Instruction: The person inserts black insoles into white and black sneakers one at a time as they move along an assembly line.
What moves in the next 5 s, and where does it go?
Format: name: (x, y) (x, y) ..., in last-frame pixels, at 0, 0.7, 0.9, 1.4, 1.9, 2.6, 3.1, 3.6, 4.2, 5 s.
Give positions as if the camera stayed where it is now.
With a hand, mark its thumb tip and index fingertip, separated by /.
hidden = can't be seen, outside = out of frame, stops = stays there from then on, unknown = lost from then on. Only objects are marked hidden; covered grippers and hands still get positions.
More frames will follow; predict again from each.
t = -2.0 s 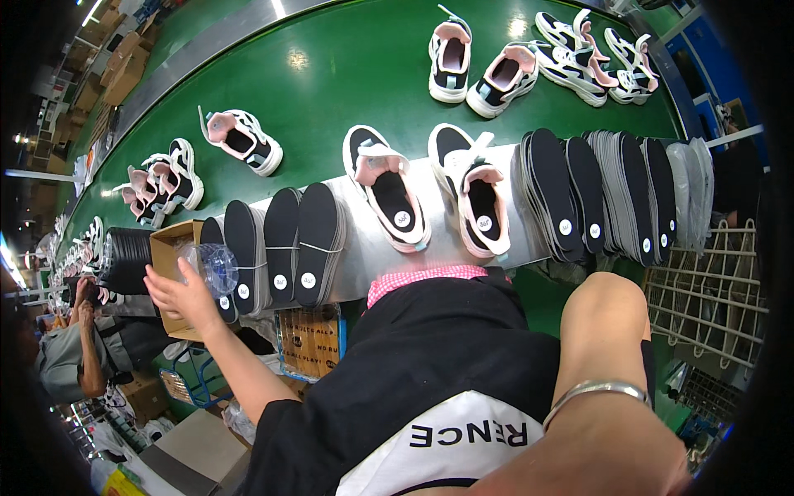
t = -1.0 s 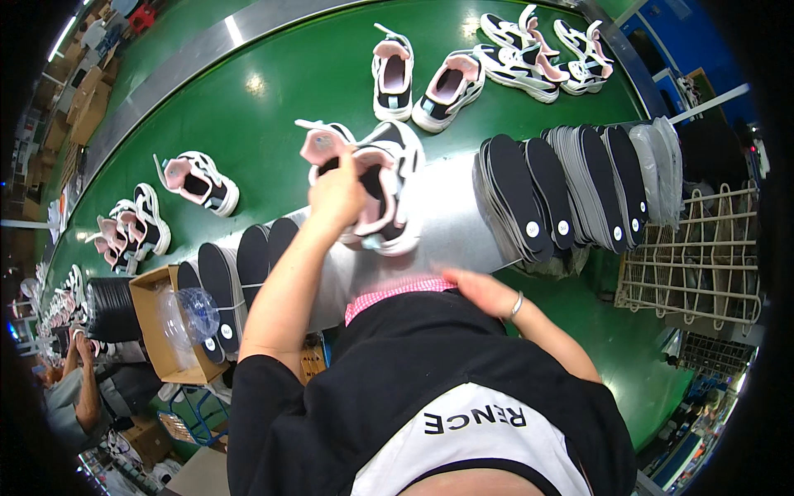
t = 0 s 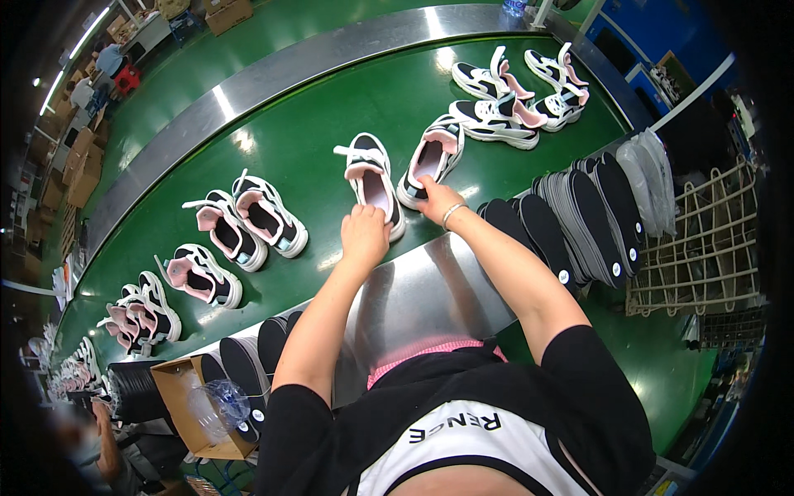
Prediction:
white and black sneaker: (373, 184) (409, 278) (408, 280) (412, 284) (413, 278) (415, 278) (417, 274) (426, 274) (442, 280) (447, 277)
white and black sneaker: (432, 159) (467, 286) stops
black insole: (506, 226) (508, 231) (502, 231) (458, 276) (432, 280) (432, 272) (434, 271) (446, 283) stops
left hand: (390, 227)/(380, 220) (405, 299)/(385, 288) (401, 270)/(385, 254) (397, 249)/(393, 252) (408, 272)/(398, 251) (415, 283)/(409, 262) (418, 281)/(413, 261) (423, 280)/(418, 261) (422, 247)/(431, 252) (425, 244)/(431, 249)
right hand: (418, 204)/(421, 178) (511, 262)/(518, 241) (500, 258)/(515, 239) (493, 305)/(498, 303) (441, 310)/(447, 295) (432, 295)/(431, 294) (430, 292)/(418, 272) (466, 317)/(457, 307) (446, 267)/(438, 256) (448, 259)/(441, 253)

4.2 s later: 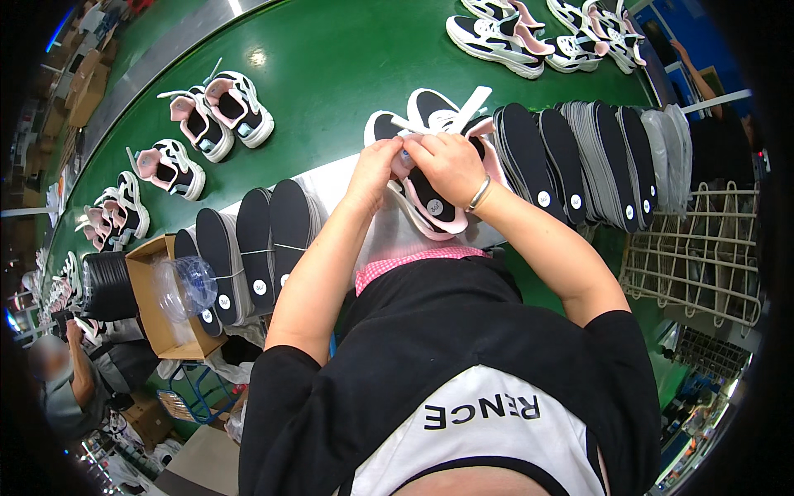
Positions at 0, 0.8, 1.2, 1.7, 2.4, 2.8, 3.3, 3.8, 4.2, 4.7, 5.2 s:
white and black sneaker: (414, 177) (421, 176) (393, 163) (388, 164) stops
white and black sneaker: (455, 134) (455, 134) (455, 134) (465, 147) (477, 146) (477, 146) (477, 155) (473, 156) (475, 155) stops
black insole: (562, 160) (562, 160) (562, 160) (562, 160) (562, 160) (584, 145) (573, 180) (533, 151) (510, 143) (512, 139) (520, 142)
left hand: (398, 137)/(409, 146) (402, 135)/(410, 143) (373, 126)/(378, 132) (373, 192)/(378, 176) (444, 216)/(432, 195) (436, 189)/(428, 170) (482, 131)/(465, 121) (473, 134)/(460, 129) (477, 134)/(461, 132) stops
right hand: (421, 163)/(413, 148) (425, 154)/(418, 145) (433, 166)/(433, 165) (485, 178)/(482, 165) (549, 157)/(553, 154) (565, 168)/(581, 162) (536, 199)/(538, 205) (529, 207)/(535, 193) (492, 180)/(498, 179) (495, 183)/(494, 179) (513, 197)/(514, 192)

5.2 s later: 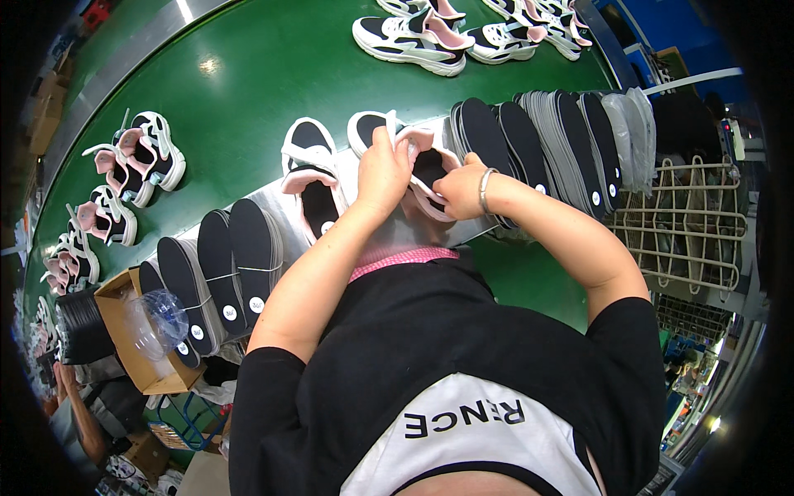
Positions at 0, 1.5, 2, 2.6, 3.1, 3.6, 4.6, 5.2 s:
white and black sneaker: (313, 177) (313, 177) (313, 177) (313, 177) (313, 177) (334, 174) (226, 107) (226, 107)
white and black sneaker: (409, 165) (411, 164) (410, 163) (415, 165) (418, 164) (412, 166) (271, 91) (271, 91)
white and black sneaker: (411, 42) (411, 42) (411, 42) (411, 42) (411, 42) (411, 42) (383, 50) (366, 104)
white and black sneaker: (419, 5) (419, 5) (419, 5) (419, 5) (419, 5) (419, 5) (393, 3) (404, 61)
black insole: (319, 206) (319, 206) (319, 206) (319, 206) (319, 206) (346, 186) (222, 109) (222, 109)
black insole: (429, 169) (428, 166) (426, 164) (432, 165) (441, 172) (426, 176) (270, 91) (270, 91)
left hand: (406, 142)/(389, 139) (407, 150)/(395, 145) (408, 148)/(396, 142) (411, 145)/(398, 140) (415, 142)/(402, 140) (366, 202)/(342, 171) (373, 185)/(357, 165) (390, 138)/(352, 122)
right hand: (450, 208)/(451, 201) (417, 185)/(424, 182) (420, 184)/(425, 180) (436, 181)/(429, 183) (466, 212)/(461, 207) (435, 223)/(433, 213) (443, 64)/(436, 50) (411, 137)/(416, 121)

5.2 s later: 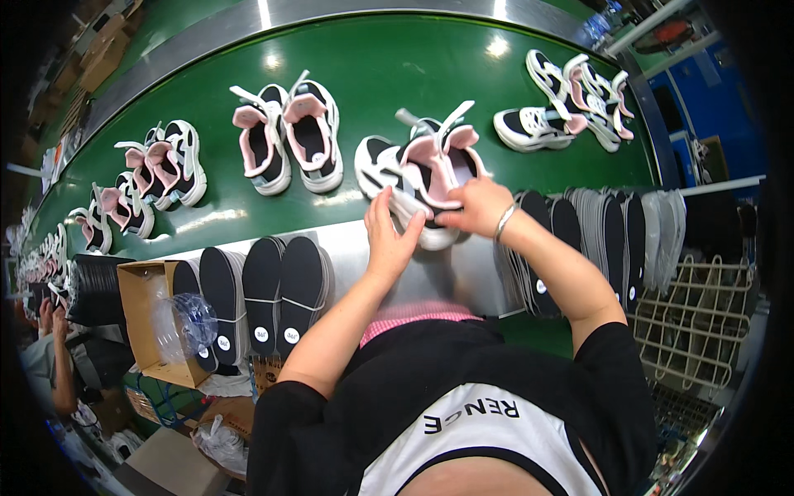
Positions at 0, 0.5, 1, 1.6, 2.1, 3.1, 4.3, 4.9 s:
white and black sneaker: (403, 188) (435, 236) (437, 233) (433, 231) (435, 228) (444, 229) (461, 238) (449, 218)
white and black sneaker: (452, 159) (516, 250) (516, 250) (516, 250) (516, 250) (516, 250) (516, 250) (533, 243)
black insole: (536, 248) (544, 234) (560, 225) (469, 259) (459, 240) (464, 244) stops
left hand: (421, 218)/(387, 191) (438, 234)/(425, 208) (443, 205)/(434, 199) (435, 226)/(433, 207) (443, 242)/(439, 215) (449, 241)/(448, 217) (462, 193)/(465, 213) (426, 261)/(435, 252)
right hand: (442, 222)/(451, 204) (525, 255)/(536, 245) (558, 245)/(563, 246) (469, 285)/(481, 267) (456, 264)/(456, 260) (476, 292)/(471, 281) (483, 240)/(482, 237) (527, 265)/(529, 259)

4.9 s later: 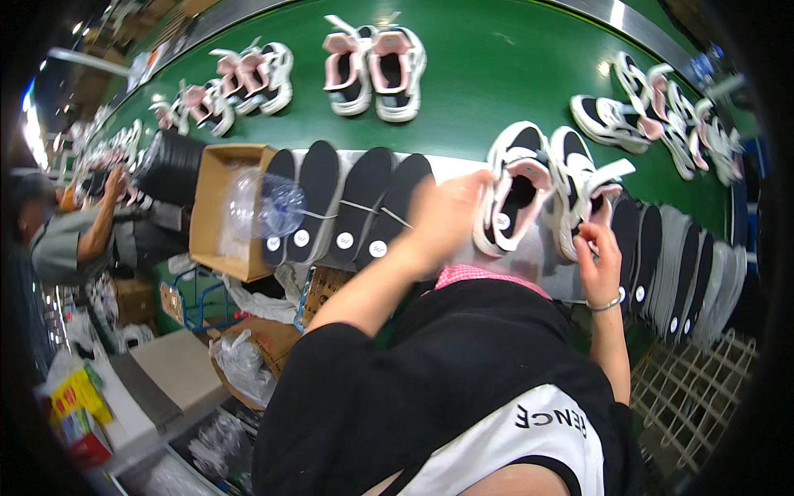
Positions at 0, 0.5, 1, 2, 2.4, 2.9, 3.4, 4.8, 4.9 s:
white and black sneaker: (514, 188) (514, 188) (514, 188) (514, 188) (514, 188) (514, 188) (514, 188) (492, 124) (465, 80)
white and black sneaker: (582, 190) (566, 194) (574, 203) (569, 210) (573, 209) (576, 210) (576, 212) (537, 154) (513, 108)
black insole: (648, 254) (648, 254) (652, 239) (600, 234) (591, 220) (591, 215) (593, 227) (546, 159) (522, 105)
left hand: (476, 193)/(488, 187) (392, 147)/(371, 116) (602, 197)/(595, 177) (587, 192)/(579, 180) (591, 195)/(585, 183) (593, 192)/(587, 183) (595, 192)/(588, 180) (529, 144)/(524, 94) (507, 95)/(492, 52)
right hand: (581, 238)/(584, 232) (578, 263)/(586, 248) (640, 259)/(654, 260) (606, 269)/(608, 268) (583, 244)/(586, 239) (587, 246)/(584, 233) (591, 269)/(591, 261) (591, 217)/(597, 196) (617, 186)/(621, 171)

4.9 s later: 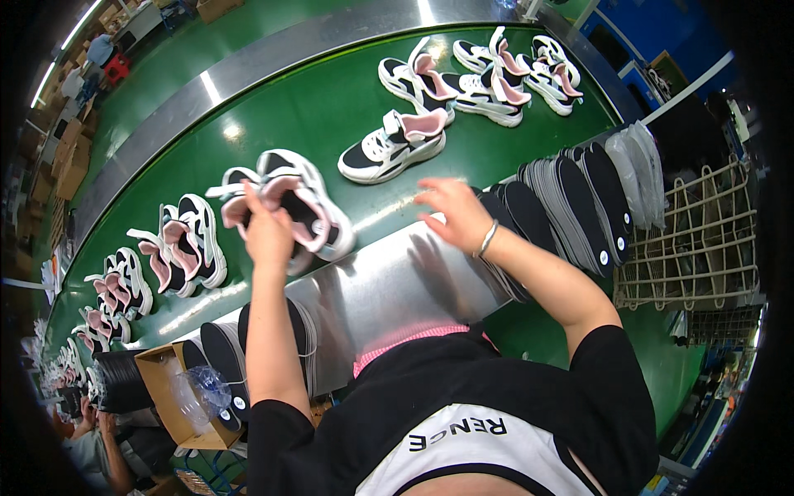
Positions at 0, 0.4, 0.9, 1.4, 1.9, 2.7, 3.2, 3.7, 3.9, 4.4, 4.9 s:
white and black sneaker: (305, 205) (273, 192) stops
white and black sneaker: (392, 148) (396, 152) (372, 166) (389, 255) (401, 255) (404, 251) (407, 251) (412, 250) (413, 250) (418, 253) (431, 255)
white and black sneaker: (416, 83) (416, 83) (408, 122) (443, 242) (475, 252) stops
black insole: (299, 208) (269, 192) stops
black insole: (501, 217) (501, 217) (501, 217) (501, 217) (506, 217) (422, 248) (425, 253) (429, 246) (431, 244) (435, 257) (449, 278)
left hand: (278, 213)/(245, 184) (379, 267)/(360, 245) (394, 253)/(369, 239) (418, 280)/(372, 254) (380, 224)/(382, 228) (410, 255)/(394, 232) (413, 256)/(396, 233) (416, 259)/(402, 236) (420, 261)/(407, 239) (419, 262)/(409, 239) (420, 235)/(423, 234)
right hand: (424, 220)/(420, 202) (448, 147)/(443, 127) (414, 178)/(413, 158) (449, 300)/(442, 280) (501, 246)/(514, 227) (424, 267)/(429, 259) (442, 276)/(442, 272) (430, 279)/(429, 277) (437, 274)/(427, 263) (455, 297)/(457, 289) (448, 263)/(443, 255)

